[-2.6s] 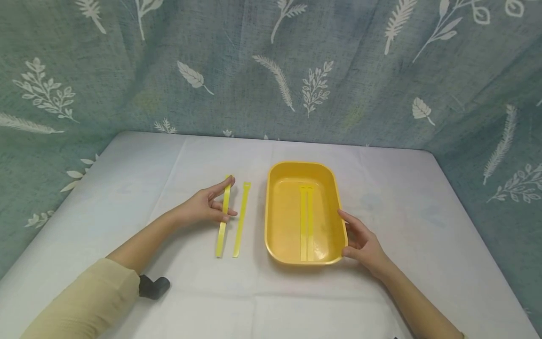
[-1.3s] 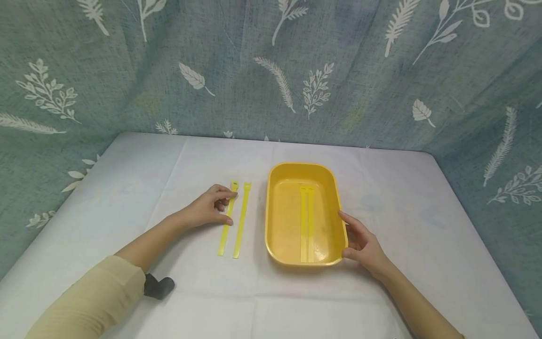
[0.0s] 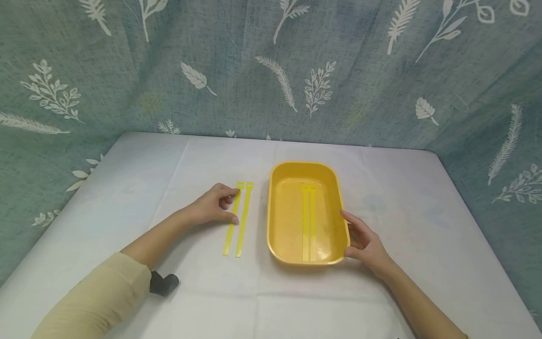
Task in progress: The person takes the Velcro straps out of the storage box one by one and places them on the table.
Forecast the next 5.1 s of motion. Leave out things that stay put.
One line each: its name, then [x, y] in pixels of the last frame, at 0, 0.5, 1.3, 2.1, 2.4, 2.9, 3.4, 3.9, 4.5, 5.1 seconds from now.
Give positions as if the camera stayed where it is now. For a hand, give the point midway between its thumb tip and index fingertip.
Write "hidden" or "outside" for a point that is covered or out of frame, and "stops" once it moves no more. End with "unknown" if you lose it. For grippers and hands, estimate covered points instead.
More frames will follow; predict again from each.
left hand: [230, 204] [234, 189] [256, 168] [297, 163] [307, 173] [305, 188] [303, 193] [309, 195] stops

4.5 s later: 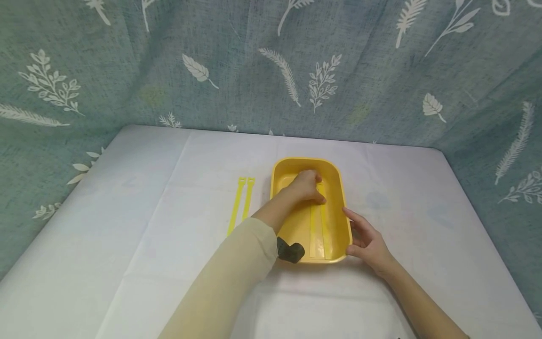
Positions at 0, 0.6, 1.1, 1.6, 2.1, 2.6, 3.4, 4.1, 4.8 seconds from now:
yellow Velcro strap: [324, 220] [324, 221] [328, 218] [324, 211] [332, 193] [325, 191] [329, 177] [306, 172] [271, 177]
left hand: [312, 190] [313, 193] [321, 191] [324, 183] [330, 161] [333, 164] [325, 156] [303, 152] [270, 156]

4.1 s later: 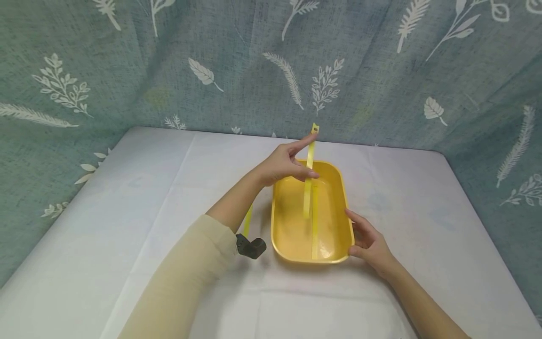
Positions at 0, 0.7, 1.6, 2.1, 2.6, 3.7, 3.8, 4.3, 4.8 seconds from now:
yellow Velcro strap: [309, 172] [275, 177] [229, 198] [224, 210] [224, 212] stops
left hand: [306, 153] [273, 157] [226, 179] [222, 191] [224, 195] [223, 199] [222, 197] [225, 187] [242, 174]

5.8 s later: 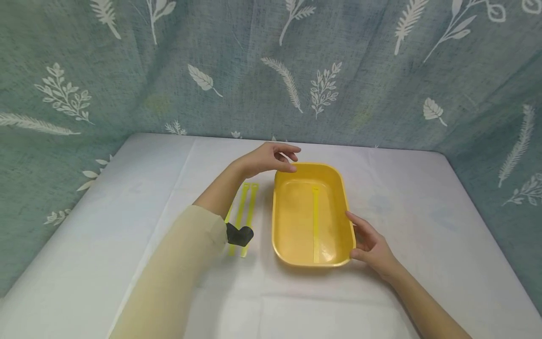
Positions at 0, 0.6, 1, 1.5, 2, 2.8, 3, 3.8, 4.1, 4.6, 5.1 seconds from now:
yellow Velcro strap: [316, 224] [316, 224] [316, 224] [316, 224] [316, 225] [322, 220] [320, 218] [315, 212] [318, 208] [321, 200] [304, 188]
left hand: [287, 160] [309, 173] [316, 185] [310, 193] [308, 198] [313, 191] [315, 189] [319, 187] [321, 183] [321, 173] [303, 159]

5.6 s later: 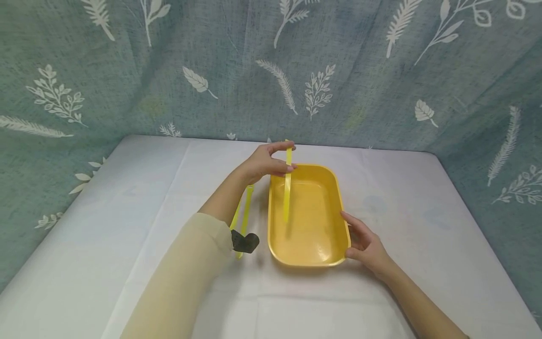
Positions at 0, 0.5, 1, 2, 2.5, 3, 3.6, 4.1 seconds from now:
yellow Velcro strap: [287, 184] [267, 174] [244, 176] [202, 206] [205, 218] stops
left hand: [284, 156] [264, 147] [242, 150] [202, 178] [207, 192] stops

